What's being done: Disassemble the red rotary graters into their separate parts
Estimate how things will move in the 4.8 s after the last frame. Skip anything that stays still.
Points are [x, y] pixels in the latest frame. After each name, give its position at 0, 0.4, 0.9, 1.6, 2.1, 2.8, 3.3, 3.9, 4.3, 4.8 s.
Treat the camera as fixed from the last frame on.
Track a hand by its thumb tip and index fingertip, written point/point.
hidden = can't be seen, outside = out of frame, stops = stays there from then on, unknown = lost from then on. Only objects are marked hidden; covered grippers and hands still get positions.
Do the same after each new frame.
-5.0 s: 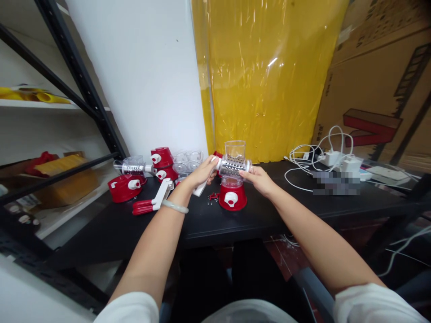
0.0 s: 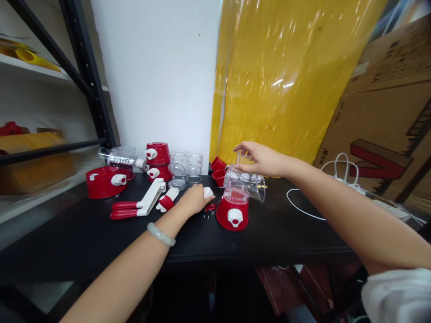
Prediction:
white crank handle with red grip: [199, 197] [196, 200] [188, 206] stops
clear plastic grater housing: [242, 179] [242, 179] [243, 179] [242, 180] [242, 179] [258, 162] [264, 190] stops
red grater base with white knob: [233, 214] [233, 214] [233, 214] [234, 214] [234, 215] [234, 209] [236, 206] [227, 186] [209, 175] [195, 165]
left hand: [213, 196]/[204, 193] [207, 197]/[201, 190] [216, 209]/[222, 194] [242, 224]/[228, 205] [239, 222]/[224, 206] [240, 222]/[224, 196] [244, 228]/[230, 183] [235, 207]/[214, 161] [213, 199]/[189, 147] [200, 194]/[180, 151]
right hand: [236, 170]/[233, 153] [235, 169]/[234, 153] [237, 169]/[234, 153] [235, 169]/[233, 154] [239, 172]/[231, 154] [268, 156]/[259, 138] [260, 179]/[257, 167] [240, 184]/[230, 169] [216, 202]/[216, 155] [193, 183]/[200, 154]

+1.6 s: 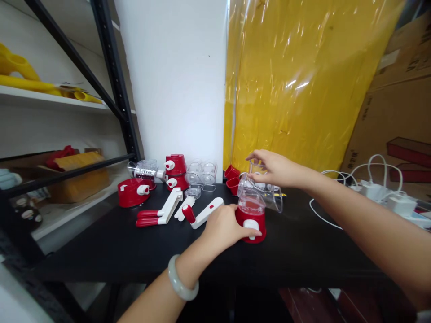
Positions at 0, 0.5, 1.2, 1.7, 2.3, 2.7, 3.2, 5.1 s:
clear plastic grater housing: [257, 188] [257, 187] [274, 170] [283, 198] stops
red grater base with white knob: [251, 224] [251, 225] [251, 219] [253, 216] [242, 195] [223, 185] [209, 175] hidden
left hand: [260, 235]/[244, 215] [256, 233]/[240, 216] [258, 233]/[240, 205] [262, 239]/[245, 192] [251, 217]/[228, 170] [228, 209]/[204, 158] [215, 204]/[196, 162] unknown
right hand: [250, 177]/[246, 162] [254, 181]/[245, 163] [284, 163]/[273, 145] [277, 187]/[274, 174] [255, 193]/[244, 178] [231, 212]/[230, 164] [209, 193]/[214, 164] [234, 201]/[230, 194]

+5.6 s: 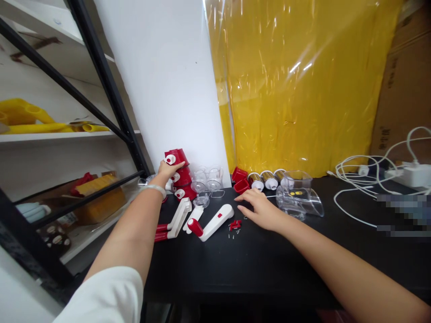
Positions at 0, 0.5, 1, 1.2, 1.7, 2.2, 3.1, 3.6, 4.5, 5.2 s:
white crank handle with red grip: [215, 223] [215, 223] [215, 223] [215, 223] [213, 213] [218, 207] [213, 193] [208, 193] [212, 194] [214, 196]
clear plastic grater housing: [298, 196] [298, 196] [298, 196] [304, 197] [321, 173] [307, 172] [305, 167] stops
black and yellow screwdriver: [288, 194] [288, 194] [288, 194] [288, 194] [288, 194] [288, 194] [288, 194] [280, 193] [275, 182] [275, 184]
left hand: [185, 164]/[171, 164] [178, 161]/[145, 154] [228, 212]/[217, 198] [231, 222]/[228, 208] [221, 211]/[223, 204] [226, 205]/[228, 191] [223, 191]/[214, 176] [220, 190]/[207, 176] [225, 195]/[211, 178] [228, 198]/[214, 179]
right hand: [240, 208]/[236, 203] [243, 202]/[238, 196] [275, 185]/[292, 170] [292, 179]/[297, 167] [309, 160]/[315, 149] [296, 160]/[303, 153] [292, 197]/[287, 192] [294, 195]/[291, 190] [283, 187]/[288, 180] [283, 188]/[288, 181]

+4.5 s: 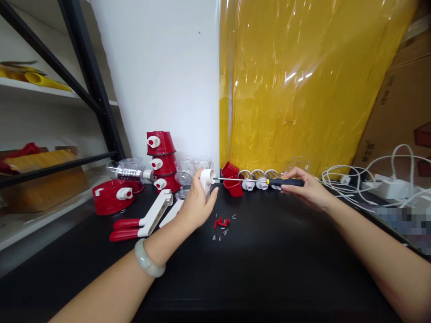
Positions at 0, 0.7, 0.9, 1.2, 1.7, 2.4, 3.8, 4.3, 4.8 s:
white crank handle with red grip: [201, 188] [202, 189] [204, 191] [208, 192] [206, 207] [202, 206] stops
black and yellow screwdriver: [271, 181] [271, 183] [272, 185] [274, 186] [274, 184] [278, 190] [272, 195] [273, 191] [273, 190]
left hand: [216, 189]/[201, 169] [218, 193]/[204, 171] [219, 193]/[206, 171] [216, 189]/[211, 173] [213, 185]/[211, 177] [212, 181]/[214, 177] [208, 176]/[209, 176] stops
right hand: [282, 186]/[286, 180] [280, 188]/[285, 181] [283, 181]/[282, 180] [284, 173]/[287, 187] [283, 175]/[288, 179] [292, 183]/[298, 186] [299, 185]/[293, 192] [297, 191]/[294, 187] [296, 193]/[295, 187]

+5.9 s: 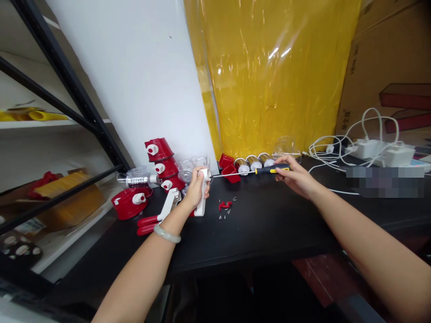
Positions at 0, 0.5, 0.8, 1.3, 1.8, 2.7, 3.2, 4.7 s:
right hand: [278, 165]/[277, 164] [278, 164]/[277, 163] [275, 164]/[276, 172] [274, 163]/[276, 171] [274, 164]/[277, 166] [276, 163]/[278, 165] [275, 168]/[278, 161] [287, 157]/[282, 161]

